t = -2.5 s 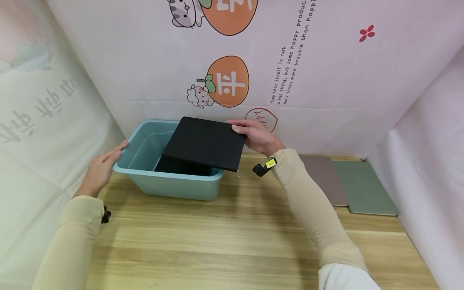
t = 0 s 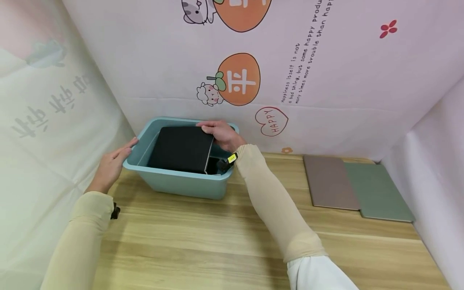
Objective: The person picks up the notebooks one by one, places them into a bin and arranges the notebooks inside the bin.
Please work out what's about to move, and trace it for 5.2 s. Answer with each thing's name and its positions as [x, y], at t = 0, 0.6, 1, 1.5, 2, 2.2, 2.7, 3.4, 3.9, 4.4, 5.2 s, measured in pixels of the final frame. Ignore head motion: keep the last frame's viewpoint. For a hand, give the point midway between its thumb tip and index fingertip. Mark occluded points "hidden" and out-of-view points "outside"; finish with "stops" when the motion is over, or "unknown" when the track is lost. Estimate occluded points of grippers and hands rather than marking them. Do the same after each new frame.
black notebook: [181, 149] [186, 157] [192, 165] stops
right hand: [203, 126] [200, 136] [200, 134] [201, 131] [207, 128] [209, 129] [219, 128] unknown

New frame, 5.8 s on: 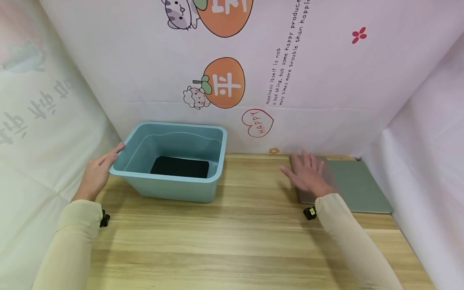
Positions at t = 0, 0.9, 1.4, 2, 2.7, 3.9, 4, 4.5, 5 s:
brown notebook: [318, 177] [318, 177] [314, 176] [309, 177] [309, 177] [310, 178] [310, 178] [306, 179] [303, 180]
right hand: [291, 159] [317, 174] [318, 176] [313, 178] [325, 188] [326, 196] [326, 196] [322, 191] [322, 191]

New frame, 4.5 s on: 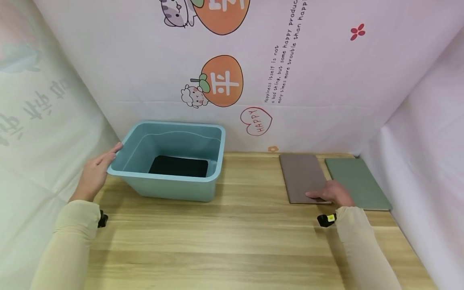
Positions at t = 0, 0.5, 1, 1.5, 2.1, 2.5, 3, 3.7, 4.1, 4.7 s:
brown notebook: [304, 178] [302, 178] [301, 176] [304, 172] [305, 171] [305, 172] [302, 169] [298, 164] [292, 160] [284, 152]
right hand: [322, 189] [321, 189] [320, 185] [326, 175] [330, 172] [331, 170] [330, 167] [327, 161] [324, 155] [318, 145]

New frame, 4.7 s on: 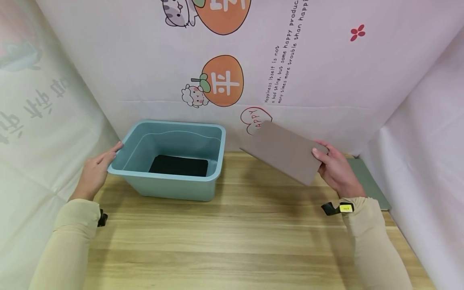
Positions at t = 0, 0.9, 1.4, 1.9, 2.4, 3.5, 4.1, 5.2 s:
brown notebook: [284, 152] [264, 142] [247, 137] [232, 135] [220, 135] [193, 131] [182, 133] [170, 139]
right hand: [318, 145] [296, 131] [279, 126] [264, 124] [252, 124] [226, 119] [214, 119] [201, 120]

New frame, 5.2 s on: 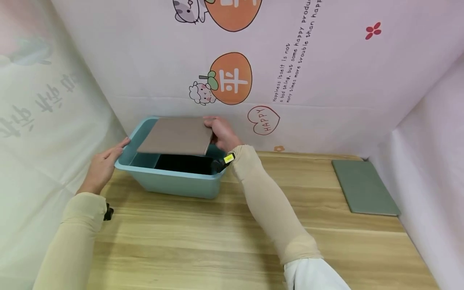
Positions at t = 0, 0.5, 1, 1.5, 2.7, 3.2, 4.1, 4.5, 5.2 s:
brown notebook: [177, 136] [175, 138] [174, 139] [174, 146] [181, 163] stops
right hand: [208, 118] [204, 120] [204, 121] [200, 125] [200, 128] [204, 122] [226, 120] [237, 121] [263, 131]

